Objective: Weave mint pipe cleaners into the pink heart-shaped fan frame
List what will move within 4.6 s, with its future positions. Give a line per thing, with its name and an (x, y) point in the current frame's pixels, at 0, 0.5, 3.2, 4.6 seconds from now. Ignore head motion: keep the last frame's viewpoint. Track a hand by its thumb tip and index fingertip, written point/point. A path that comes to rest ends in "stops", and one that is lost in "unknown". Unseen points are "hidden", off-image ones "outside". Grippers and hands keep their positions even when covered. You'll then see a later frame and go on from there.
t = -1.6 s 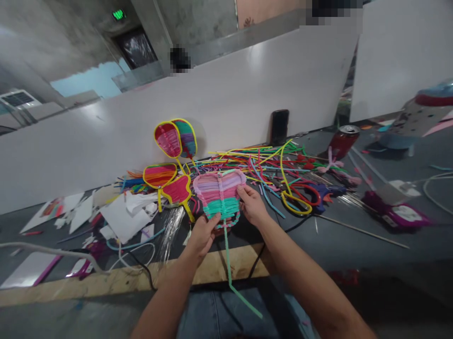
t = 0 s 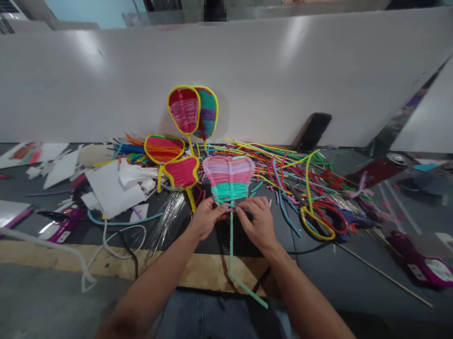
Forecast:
pink and mint heart-shaped pipe cleaner fan: (230, 183) (228, 182) (262, 195) (232, 186)
left hand: (229, 204)/(230, 200) (228, 202)/(227, 200) (243, 219)/(249, 212) (223, 196)/(223, 197)

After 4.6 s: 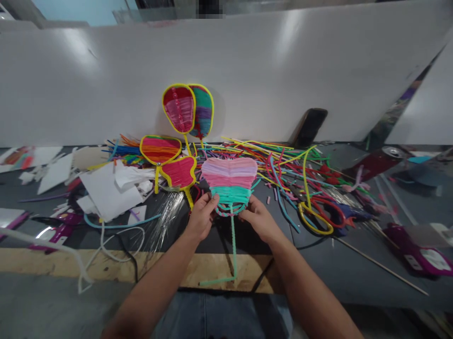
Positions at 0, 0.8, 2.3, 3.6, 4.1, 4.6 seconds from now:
pink and mint heart-shaped pipe cleaner fan: (230, 185) (230, 188) (235, 184) (239, 183) (237, 186) (243, 183)
left hand: (220, 195)/(221, 196) (224, 198)/(219, 204) (227, 206)/(225, 197) (225, 204)/(223, 198) (228, 206)/(225, 198) (240, 227)/(235, 199)
right hand: (239, 214)/(235, 201) (235, 207)/(233, 209) (248, 193)/(245, 197) (244, 199)/(243, 204) (240, 205)/(239, 204) (239, 215)/(238, 199)

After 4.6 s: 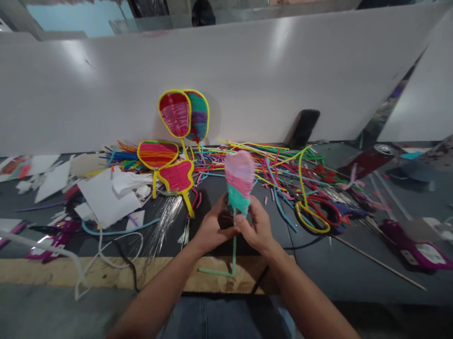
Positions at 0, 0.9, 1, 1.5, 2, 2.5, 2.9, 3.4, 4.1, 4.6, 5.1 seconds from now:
pink and mint heart-shaped pipe cleaner fan: (239, 186) (219, 190) (221, 189) (219, 190) (217, 189) (219, 189) (222, 189) (227, 189) (219, 188) (214, 185) (211, 183)
left hand: (238, 228)/(233, 201) (236, 230)/(237, 210) (230, 222)/(234, 209) (222, 205)/(225, 210) (219, 208)/(221, 216) (225, 212)/(225, 209) (225, 210)/(228, 210) (227, 210)/(225, 213) (219, 203)/(218, 211) (218, 202)/(219, 208) (221, 205)/(219, 204)
right hand: (236, 217)/(235, 201) (233, 208)/(238, 210) (233, 209)/(240, 210) (234, 213)/(234, 208) (230, 218)/(230, 218) (225, 222)/(225, 217) (225, 218)/(229, 216) (227, 212)/(229, 211) (229, 213)/(231, 215) (230, 209)/(230, 209) (232, 212)/(226, 208)

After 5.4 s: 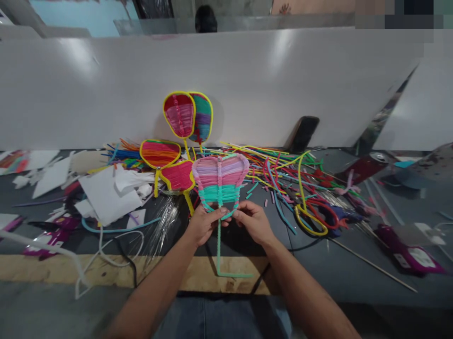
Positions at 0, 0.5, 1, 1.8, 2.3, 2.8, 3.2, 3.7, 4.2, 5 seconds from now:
pink and mint heart-shaped pipe cleaner fan: (219, 186) (229, 190) (221, 187) (225, 187) (224, 186) (223, 186) (218, 183) (227, 187) stops
left hand: (228, 210)/(227, 206) (237, 217)/(235, 211) (227, 207)/(226, 206) (227, 208)/(225, 209) (234, 214)/(233, 209) (230, 210)/(230, 205) (228, 208)/(225, 206) (228, 211)/(227, 211) stops

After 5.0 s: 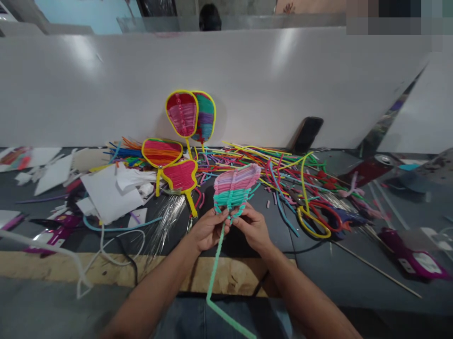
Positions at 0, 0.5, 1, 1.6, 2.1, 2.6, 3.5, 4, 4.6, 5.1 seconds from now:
pink and mint heart-shaped pipe cleaner fan: (232, 189) (224, 185) (229, 187) (228, 187) (232, 185) (218, 176) (216, 179) (220, 178) (221, 187) (226, 188)
left hand: (231, 212)/(230, 211) (236, 213)/(234, 209) (231, 214)/(234, 208) (233, 213)/(233, 211) (224, 202)/(227, 204) (220, 199)/(219, 199) (220, 199)/(219, 198) (221, 200)/(221, 199) (218, 196)/(221, 203) (228, 205)/(231, 207)
right hand: (232, 219)/(232, 218) (233, 212)/(237, 213) (232, 222)/(229, 214) (234, 220)/(233, 217) (241, 209)/(241, 208) (244, 205)/(244, 201) (230, 223)/(225, 226) (244, 211)/(237, 203) (232, 219)/(221, 219) (240, 207)/(238, 206)

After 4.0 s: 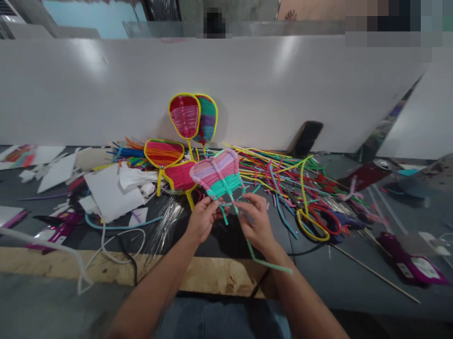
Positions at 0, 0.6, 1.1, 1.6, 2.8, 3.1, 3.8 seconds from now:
pink and mint heart-shaped pipe cleaner fan: (222, 178) (223, 188) (227, 188) (219, 187) (211, 185) (219, 188) (213, 186)
left hand: (222, 200)/(222, 200) (219, 196)/(222, 203) (229, 205)/(232, 208) (226, 208)/(223, 204) (226, 204)/(223, 202) (233, 210)/(230, 205) (231, 207)/(227, 204)
right hand: (245, 212)/(237, 203) (233, 219)/(222, 219) (241, 208)/(238, 207) (250, 202)/(250, 200) (234, 214)/(230, 212) (239, 208)/(238, 211) (235, 208)/(236, 206)

